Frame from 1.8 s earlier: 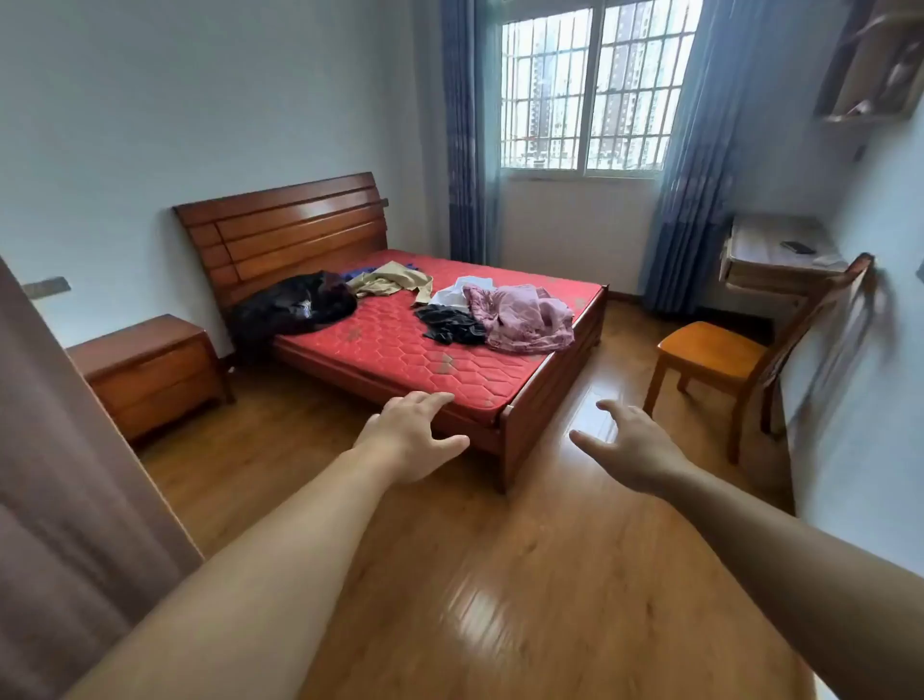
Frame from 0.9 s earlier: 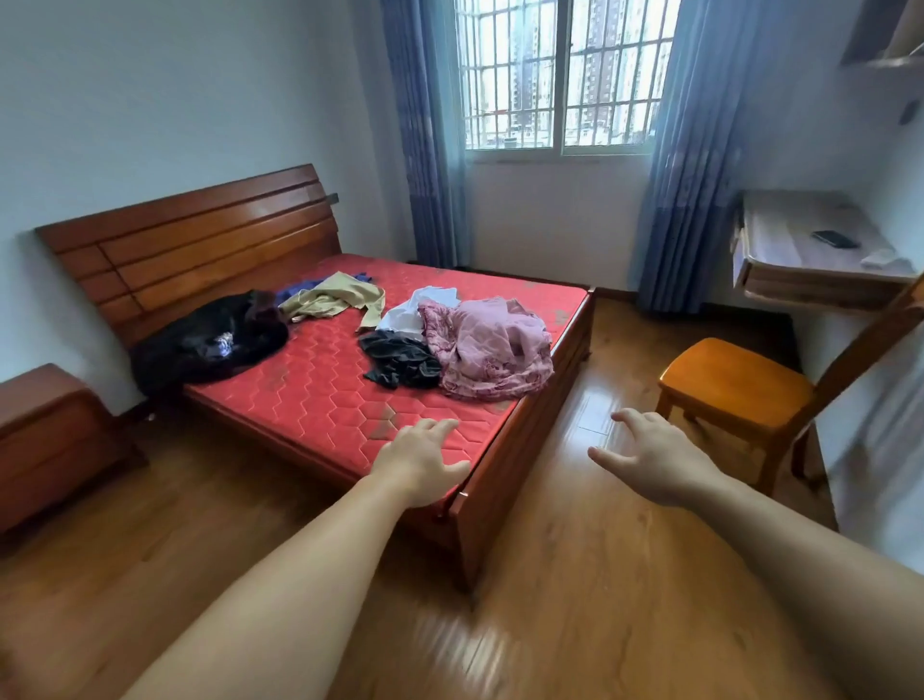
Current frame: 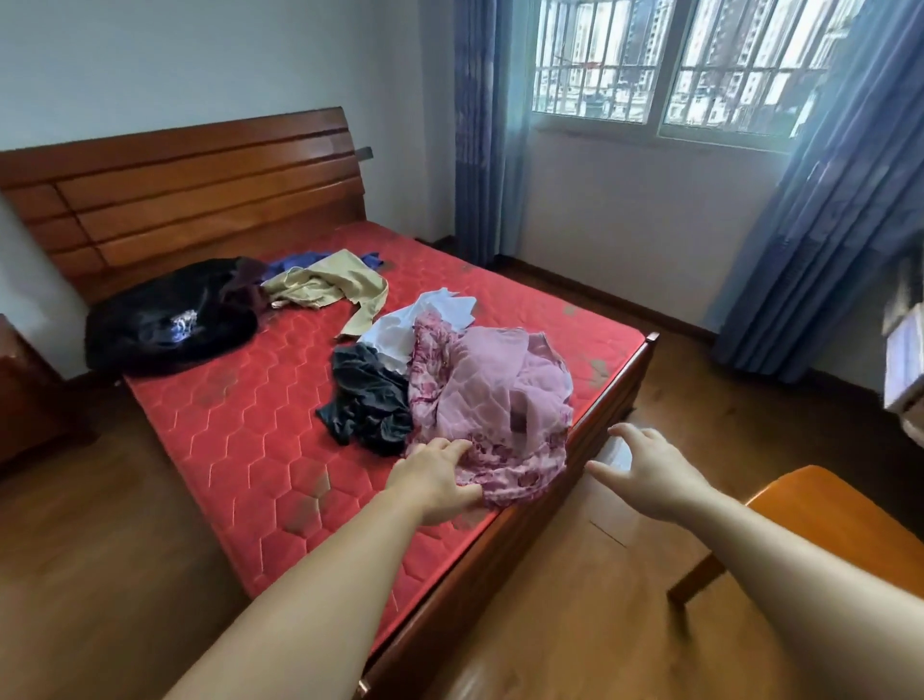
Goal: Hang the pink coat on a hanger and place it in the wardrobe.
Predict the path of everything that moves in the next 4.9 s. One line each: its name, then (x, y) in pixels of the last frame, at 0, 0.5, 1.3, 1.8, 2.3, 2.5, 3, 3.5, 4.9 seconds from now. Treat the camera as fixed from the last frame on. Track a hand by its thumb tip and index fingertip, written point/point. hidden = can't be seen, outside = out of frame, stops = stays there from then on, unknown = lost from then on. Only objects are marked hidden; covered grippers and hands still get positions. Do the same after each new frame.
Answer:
pink floral coat: (491, 404) (491, 404) (491, 404) (493, 399) (492, 345) (498, 331) (519, 288) (491, 266) (466, 243)
left hand: (482, 485)/(470, 441) (492, 352)/(478, 331) (496, 416)/(485, 407) (492, 471)/(494, 464) (490, 366)/(481, 362) (474, 316)/(472, 305) (463, 196)/(472, 196) (529, 115)/(537, 129) (435, 103)/(430, 102)
right hand: (581, 460)/(606, 426) (556, 330)/(566, 314) (511, 399)/(514, 398) (534, 449)/(528, 454) (511, 331)/(517, 331) (514, 269)/(527, 264) (531, 182)/(547, 185) (531, 155)/(504, 109) (526, 92)/(508, 81)

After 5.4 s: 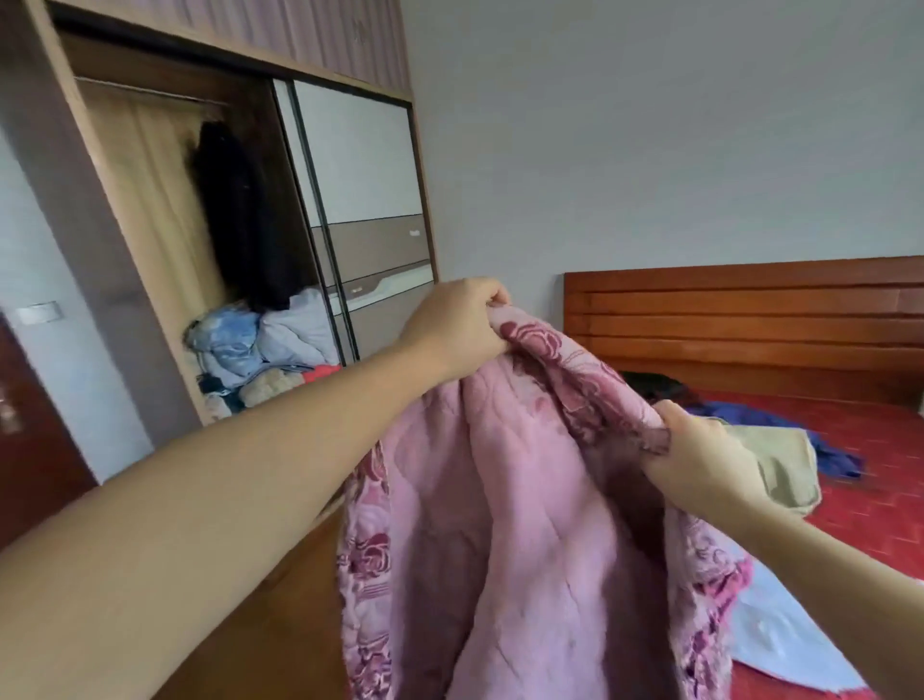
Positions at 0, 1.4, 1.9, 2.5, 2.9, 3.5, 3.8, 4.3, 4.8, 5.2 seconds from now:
pink floral coat: (534, 527) (114, 436) (97, 379) (142, 331) (208, 292) (228, 250) (225, 240) (197, 231) (155, 218) (136, 206)
left hand: (516, 334)/(509, 315) (11, 339)/(15, 360) outside (93, 289)/(98, 300) (176, 263)/(180, 270) (199, 228)/(201, 235) (193, 214)/(195, 218) (166, 205)/(170, 212) (135, 172)/(137, 180) (121, 162)/(115, 168)
right hand: (648, 452)/(663, 442) (182, 362)/(191, 365) (144, 307)/(149, 324) (188, 286)/(185, 298) (243, 266)/(237, 276) (247, 231)/(240, 237) (238, 221)/(237, 230) (214, 216)/(211, 221) (171, 204)/(175, 209) (131, 140)/(132, 147)

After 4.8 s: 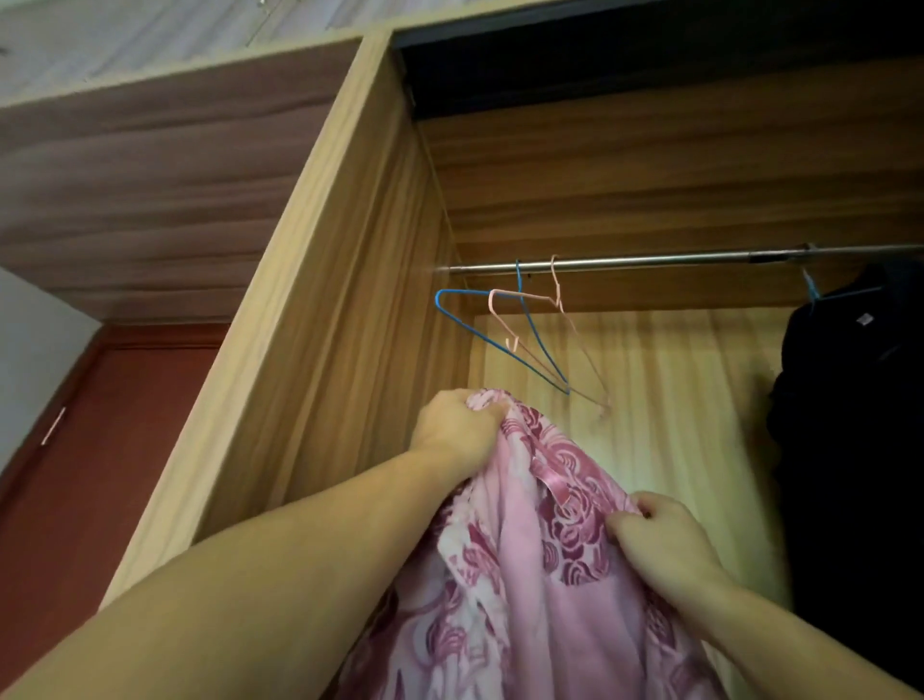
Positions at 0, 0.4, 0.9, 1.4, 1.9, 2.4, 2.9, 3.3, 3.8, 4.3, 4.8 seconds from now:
pink floral coat: (527, 570) (500, 514) (512, 493) (522, 498) (516, 501) (518, 527) (547, 663) outside hidden hidden hidden
pink wire hanger: (549, 332) (526, 322) (503, 334) (543, 294) (569, 332) (635, 346) (710, 531) outside hidden hidden hidden
left hand: (503, 401)/(497, 422) (494, 381)/(478, 398) (503, 378)/(491, 389) (496, 372)/(488, 386) (505, 366)/(489, 381) (516, 376)/(500, 391) (553, 443)/(536, 462) (600, 464)/(574, 487) (660, 502)/(568, 542) unknown
right hand: (610, 524)/(619, 542) (508, 306)/(516, 329) (474, 288)/(494, 309) (430, 298)/(448, 321) (570, 307)/(561, 327) (615, 364)/(613, 378) (628, 461)/(648, 473) (678, 495)/(662, 526) outside unknown

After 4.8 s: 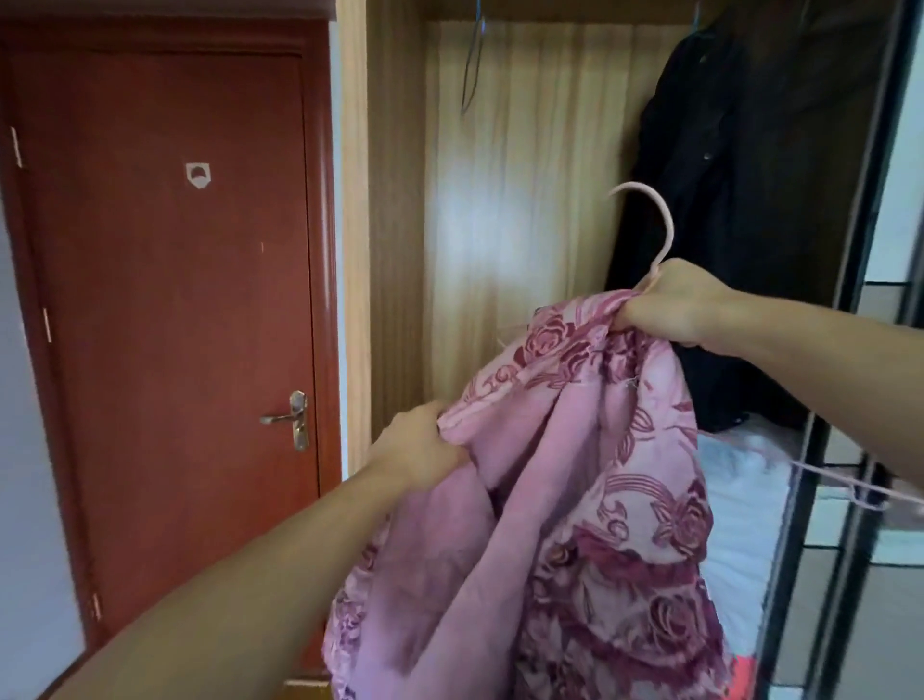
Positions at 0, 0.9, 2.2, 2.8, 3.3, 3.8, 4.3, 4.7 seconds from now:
pink floral coat: (556, 520) (670, 630) (614, 663) (677, 669) (687, 683) (633, 666) (565, 643) (542, 659)
pink wire hanger: (660, 264) (787, 415) (862, 654) (753, 625) (773, 602) (734, 539) (637, 498) (552, 509)
left hand: (465, 452)/(461, 423) (621, 491)/(603, 468) (587, 490)/(595, 482) (644, 473)/(652, 462) (687, 516)/(652, 505) (649, 485)/(625, 487) (547, 455)/(535, 459) (472, 481)/(470, 485)
right hand: (612, 326)/(640, 323) (733, 446)/(726, 458) (801, 576)/(789, 598) (680, 519)/(701, 550) (727, 506)/(741, 539) (699, 632)/(706, 633) (653, 587)/(659, 579) (685, 569)/(700, 567)

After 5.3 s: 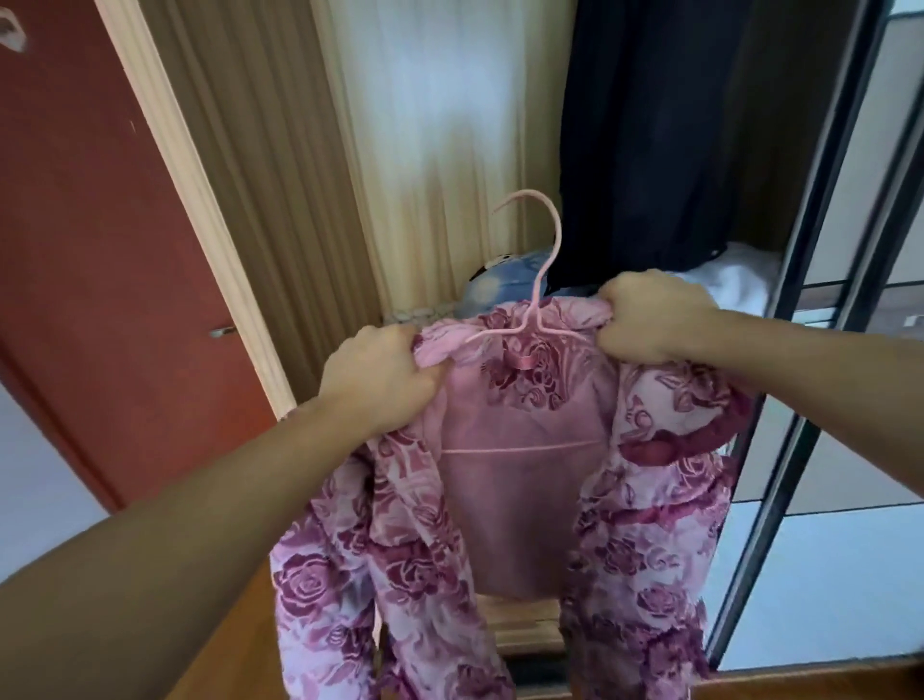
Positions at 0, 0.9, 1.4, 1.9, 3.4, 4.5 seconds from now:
pink floral coat: (513, 505) (510, 477) (532, 481) (565, 475) (594, 514) (681, 471)
pink wire hanger: (527, 382) (531, 345) (506, 337) (574, 326) (558, 374) (641, 281)
left hand: (446, 350)/(420, 355) (423, 303)/(409, 305) (404, 331)/(401, 325) (464, 291)/(445, 299) (424, 335)/(426, 304) (583, 229)/(603, 252)
right hand: (609, 331)/(608, 327) (637, 359)/(603, 299) (663, 264)/(629, 231) (602, 322)/(651, 315) (523, 272)/(525, 308) (592, 240)/(592, 265)

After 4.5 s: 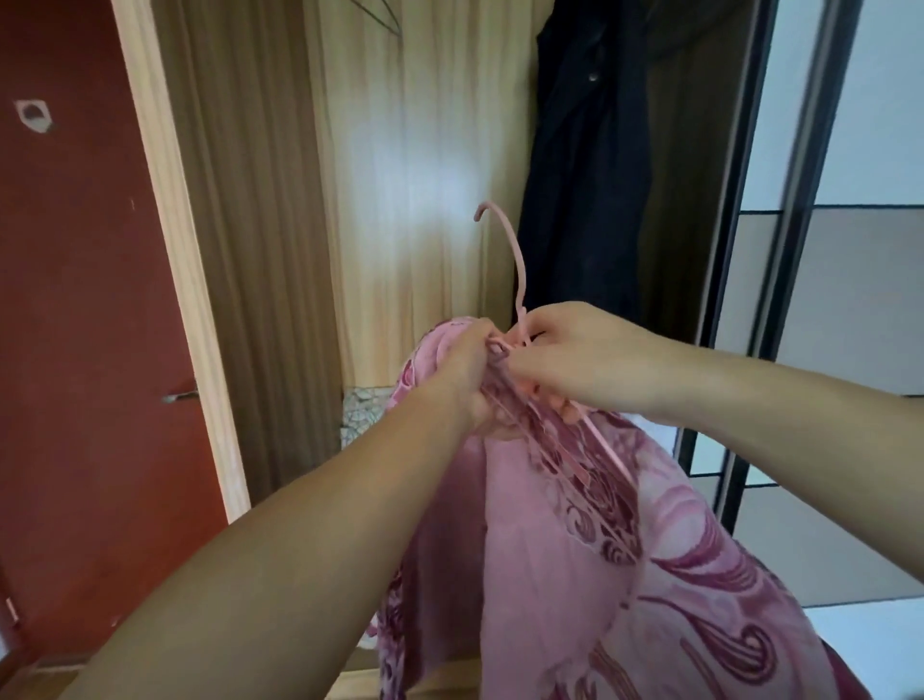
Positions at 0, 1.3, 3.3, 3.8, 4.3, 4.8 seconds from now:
pink floral coat: (577, 556) (541, 243) (491, 74) (490, 67) (514, 73) (526, 79)
pink wire hanger: (541, 397) outside hidden hidden outside outside
left hand: (512, 345)/(526, 366) (592, 156)/(544, 124) (478, 36)/outside (484, 55)/outside (504, 50)/outside (519, 32)/outside
right hand: (505, 364)/(508, 380) outside unknown

